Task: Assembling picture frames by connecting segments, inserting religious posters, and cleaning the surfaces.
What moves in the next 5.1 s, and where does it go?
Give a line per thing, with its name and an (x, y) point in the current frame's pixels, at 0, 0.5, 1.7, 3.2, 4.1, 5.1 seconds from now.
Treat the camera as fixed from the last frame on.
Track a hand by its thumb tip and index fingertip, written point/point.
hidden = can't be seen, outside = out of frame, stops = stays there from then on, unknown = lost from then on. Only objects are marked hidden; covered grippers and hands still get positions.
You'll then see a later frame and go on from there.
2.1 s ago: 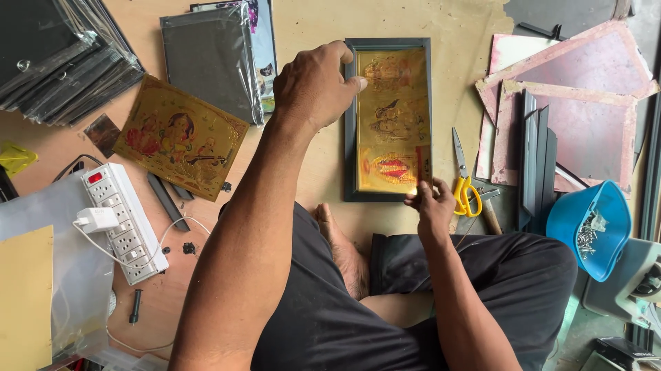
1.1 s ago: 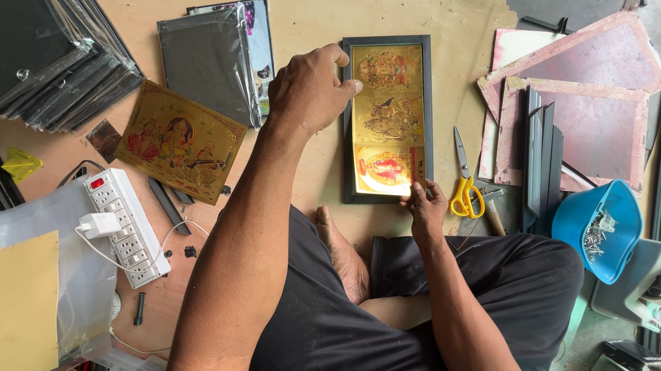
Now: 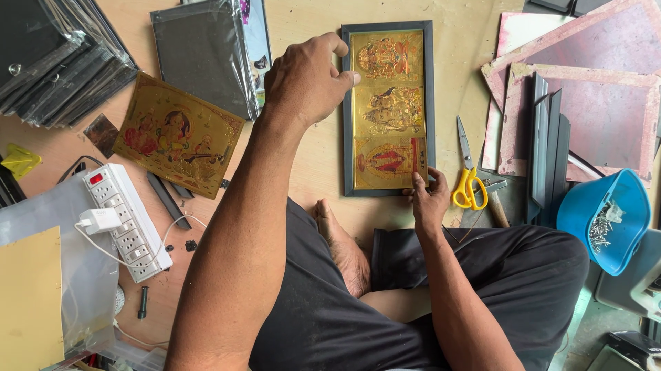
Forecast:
three-panel gold religious poster: (389, 109) (385, 111) (418, 187) hidden (262, 269) (264, 269)
yellow-handled scissors: (469, 170) (469, 170) hidden (446, 186) (466, 327) (456, 316)
left hand: (355, 78)/(340, 55) (355, 77)/(339, 55) (454, 174)/(461, 167) unknown
right hand: (417, 174)/(424, 168) (438, 177)/(431, 174) (548, 220)/(548, 205) (443, 213)/(451, 204) outside/(460, 339) (481, 370)/(451, 328)

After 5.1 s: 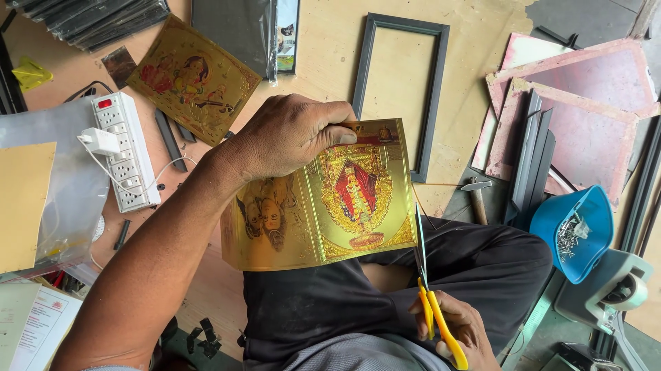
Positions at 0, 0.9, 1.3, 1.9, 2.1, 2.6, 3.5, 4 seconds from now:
three-panel gold religious poster: (271, 204) (270, 204) (268, 203) (269, 211) (267, 213) (265, 216) (271, 242) (268, 256)
yellow-handled scissors: (424, 289) (425, 285) (423, 283) (417, 277) (416, 275) (413, 277) (419, 288) (420, 268)
left hand: (354, 141)/(345, 127) (354, 138)/(344, 122) (353, 137)/(343, 123) (356, 150)/(341, 139) (354, 152)/(342, 142) (354, 154)/(346, 144) (363, 184)/(352, 180) (364, 199)/(357, 189)
right hand: (437, 338)/(416, 306) (433, 338)/(419, 310) (426, 336)/(416, 310) (416, 331)/(403, 296) (416, 329)/(401, 294) (408, 325)/(399, 299) (406, 317)/(397, 292) (410, 309)/(397, 277)

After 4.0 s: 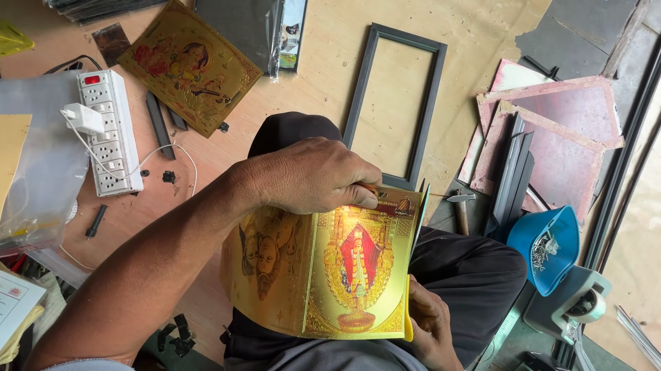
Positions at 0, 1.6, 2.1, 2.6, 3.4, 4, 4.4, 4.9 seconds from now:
three-panel gold religious poster: (271, 253) hidden hidden (477, 62) (416, 129) (413, 123) stops
right hand: (399, 316)/(387, 283) (394, 261)/(381, 232) (446, 230)/(473, 208) (456, 147)/(461, 139) (426, 201)/(422, 196) (418, 198)/(414, 193) (415, 199)/(411, 195) (417, 195)/(419, 195)

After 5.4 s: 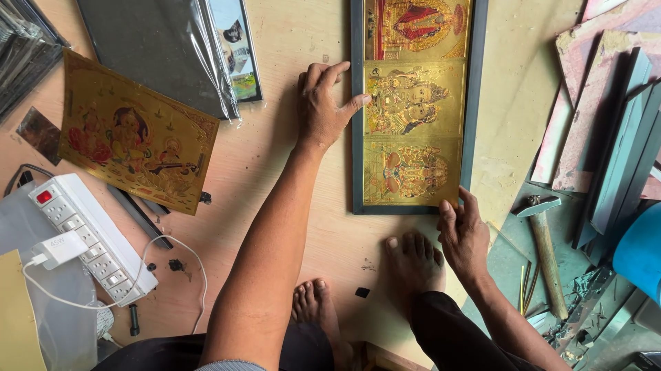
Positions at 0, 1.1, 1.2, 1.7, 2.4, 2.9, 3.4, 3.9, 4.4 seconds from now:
three-panel gold religious poster: (414, 100) (412, 103) (411, 103) (408, 103) (417, 101) (419, 97) (410, 111) (476, 151) (445, 141)
black rectangular picture frame: (417, 99) (417, 99) (417, 99) (417, 99) (416, 101) (413, 96) (372, 100) (365, 100) (365, 100)
left hand: (372, 99)/(347, 64) (369, 103)/(346, 68) (369, 104)/(346, 68) (366, 106)/(344, 69) (368, 155)/(347, 140) (383, 171)/(382, 173) (425, 194)/(419, 183) (456, 164)/(402, 119) (473, 207)/(476, 211)
right hand: (444, 203)/(456, 188) (447, 201)/(459, 184) (447, 202)/(457, 184) (461, 201)/(476, 186) (468, 205)/(468, 198) (483, 205)/(484, 192) (460, 192)/(459, 183) (564, 212)/(568, 204) (528, 212)/(523, 202)

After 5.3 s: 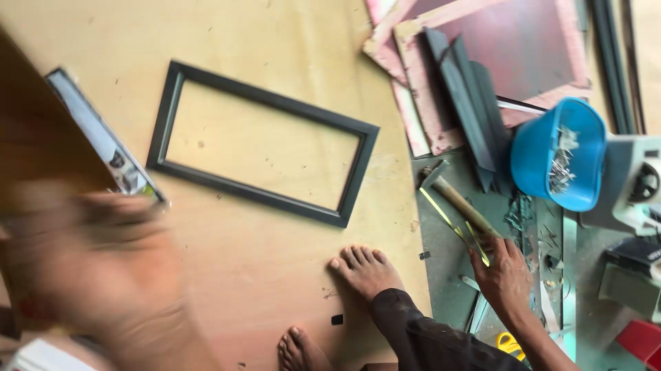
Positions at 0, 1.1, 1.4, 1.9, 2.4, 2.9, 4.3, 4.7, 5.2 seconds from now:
three-panel gold religious poster: (41, 134) (285, 155) (288, 155) (290, 160) (293, 156) (300, 155) stops
yellow-handled scissors: (515, 348) (515, 348) (529, 344) (533, 351) (474, 290) (416, 218) stops
left hand: (71, 204)/(89, 201) (342, 186)/(342, 183) (344, 187)/(343, 186) (351, 187)/(348, 187) (353, 186)/(353, 185) (361, 183)/(363, 183) stops
right hand: (471, 251)/(483, 238) (468, 330)/(488, 307) (512, 341)/(526, 345) (508, 353)/(519, 363) (472, 294)/(470, 288) (417, 247)/(402, 239) (411, 244)/(404, 238) (408, 247)/(404, 242) (405, 242)/(399, 237)

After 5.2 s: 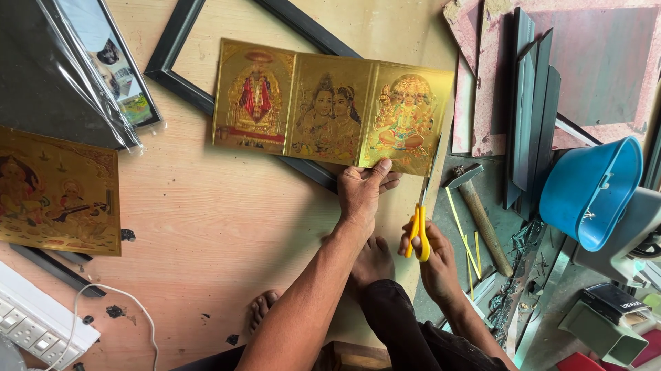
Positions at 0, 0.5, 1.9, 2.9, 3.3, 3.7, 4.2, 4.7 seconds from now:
yellow-handled scissors: (420, 208) (427, 187) (430, 175) (435, 168) (434, 168) (432, 171) (434, 170) (450, 170)
right hand: (412, 237)/(405, 229) (418, 217)/(411, 208) (422, 202)/(413, 195) (422, 190)/(416, 185) (420, 191)/(416, 189) (418, 192)/(414, 189) (423, 188)/(416, 183) (435, 198)/(447, 193)

